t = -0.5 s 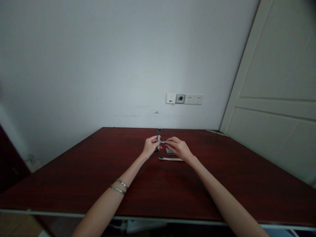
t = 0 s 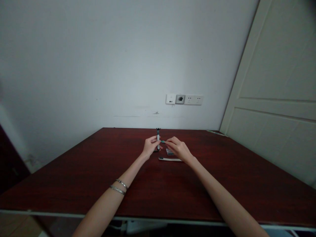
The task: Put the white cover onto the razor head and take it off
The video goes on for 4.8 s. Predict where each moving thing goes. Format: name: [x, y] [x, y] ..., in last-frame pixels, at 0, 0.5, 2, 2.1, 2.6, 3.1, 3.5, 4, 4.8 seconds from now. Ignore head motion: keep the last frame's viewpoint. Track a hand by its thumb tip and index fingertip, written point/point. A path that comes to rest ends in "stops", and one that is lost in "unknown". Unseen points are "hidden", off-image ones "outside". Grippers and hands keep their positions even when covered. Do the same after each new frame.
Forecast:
razor cartridge with green strip: [163, 142] [166, 133] [163, 134] stops
left hand: [162, 140]/[161, 137] [160, 140]/[157, 139] [166, 148]/[162, 148] [166, 148]/[162, 148] [167, 148]/[163, 148] stops
right hand: [168, 146]/[163, 143] [170, 133]/[168, 133] [166, 133]/[164, 134] [166, 133]/[164, 134] [167, 134]/[165, 134] [166, 134]/[165, 135] [167, 135]/[165, 135] stops

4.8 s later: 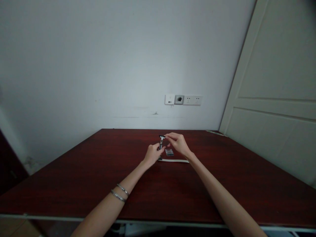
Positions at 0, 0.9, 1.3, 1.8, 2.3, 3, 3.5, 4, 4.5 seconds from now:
razor cartridge with green strip: [162, 136] [154, 132] [156, 133] [157, 133] [162, 136] [158, 133] [159, 135] [159, 143] [159, 142]
left hand: [165, 147]/[162, 152] [159, 140]/[160, 139] [161, 141]/[162, 141] [161, 141]/[161, 142] [163, 144]/[163, 144] [161, 142]/[161, 142] [157, 143]/[157, 143] [152, 142]/[152, 142] [152, 143]/[152, 143]
right hand: [166, 137]/[163, 138] [164, 143]/[166, 145] [160, 151]/[161, 152] [160, 151]/[161, 151] [166, 137]/[165, 137] [161, 144]/[163, 148] [161, 149]/[164, 153] [160, 153]/[161, 151] [160, 152]/[162, 152]

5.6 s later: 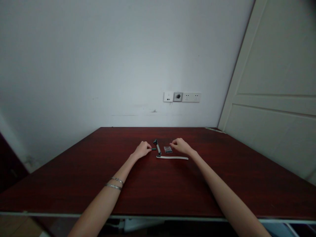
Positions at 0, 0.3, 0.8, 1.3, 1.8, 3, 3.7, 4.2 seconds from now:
razor cartridge with green strip: [154, 149] [154, 147] [161, 146] [165, 149] [167, 145] [168, 149] hidden hidden
left hand: [151, 149]/[152, 150] [152, 148]/[153, 148] [159, 147]/[159, 147] [162, 149]/[163, 150] [162, 150]/[164, 143] [168, 153]/[169, 147] [147, 135]/[148, 135] [148, 135]/[149, 135]
right hand: [170, 144]/[174, 149] [169, 143]/[169, 146] [165, 146]/[164, 145] [165, 146]/[164, 148] [168, 144]/[168, 146] [169, 147]/[168, 150] [161, 146]/[162, 146] [157, 148]/[156, 146]

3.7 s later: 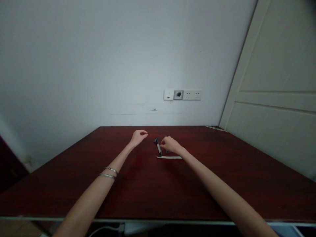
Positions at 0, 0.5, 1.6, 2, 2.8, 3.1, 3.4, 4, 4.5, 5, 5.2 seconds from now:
grey and black razor: [159, 147] [158, 145] [203, 144] stops
white toothbrush with dark bristles: [172, 157] [172, 157] [172, 157] [177, 157] [180, 159] [187, 145] [210, 143] [214, 148] stops
clear razor cartridge tray: [167, 151] [167, 151] [167, 151] [167, 151] [167, 151] [167, 151] [167, 151] [170, 148] [174, 147] [185, 153] [187, 153]
razor cartridge with green strip: [156, 141] [155, 140] [198, 138] stops
left hand: [147, 135]/[148, 134] [148, 134]/[148, 134] [174, 157]/[177, 158] [173, 157]/[176, 159] [173, 156]/[176, 158] [173, 145]/[176, 139] [169, 153]/[170, 142] [168, 151]/[169, 143] [173, 152]/[173, 141] [183, 161]/[184, 144] [185, 161]/[185, 144]
right hand: [161, 146]/[162, 146] [157, 147]/[156, 146] [202, 146]/[203, 147] [202, 143]/[202, 144] [185, 161]/[185, 163] [197, 152]/[197, 154] [216, 148]/[217, 151] [217, 152]/[219, 154] [202, 148]/[200, 143] [187, 162]/[185, 151] [190, 160]/[185, 150]

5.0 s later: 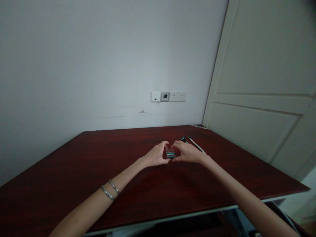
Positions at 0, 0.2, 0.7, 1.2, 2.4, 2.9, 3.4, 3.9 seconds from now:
clear razor cartridge tray: [170, 153] [172, 153] [203, 143] [201, 143] stops
left hand: [169, 161]/[170, 144] [171, 160]/[171, 144] [153, 145]/[152, 137] [146, 147]/[145, 140] [134, 149]/[132, 146] stops
right hand: [174, 161]/[172, 150] [176, 159]/[171, 150] [207, 146]/[201, 140] [206, 146]/[202, 139] [163, 146]/[163, 143] [164, 146]/[163, 144] [164, 147]/[164, 144] [173, 140]/[171, 135]

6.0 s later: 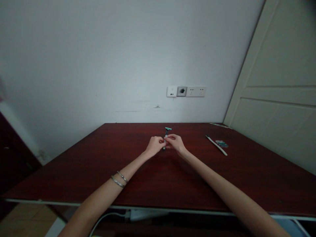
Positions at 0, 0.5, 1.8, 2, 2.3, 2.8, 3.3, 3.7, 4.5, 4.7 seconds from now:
grey and black razor: [166, 138] [156, 141] [152, 143] stops
white toothbrush with dark bristles: [217, 145] [217, 145] [217, 145] [217, 145] [217, 145] [190, 135] [170, 135] [165, 140] [161, 147] [161, 147]
razor cartridge with green strip: [168, 128] [156, 134] [154, 137] hidden hidden hidden hidden hidden hidden hidden
left hand: [166, 143]/[166, 145] [157, 143]/[155, 148] [154, 139]/[150, 143] [154, 136]/[151, 140] [156, 136]/[153, 140] [164, 133]/[163, 137] [171, 129]/[168, 135] [166, 134]/[164, 137] [162, 144]/[161, 144] [162, 144]/[161, 144]
right hand: [164, 138]/[166, 138] [171, 134]/[171, 136] [209, 138]/[208, 137] [214, 141]/[214, 139] [214, 144]/[214, 142] [190, 134]/[190, 136] [170, 136]/[170, 138] [170, 133]/[171, 138] [171, 137]/[173, 145] [171, 137]/[173, 145]

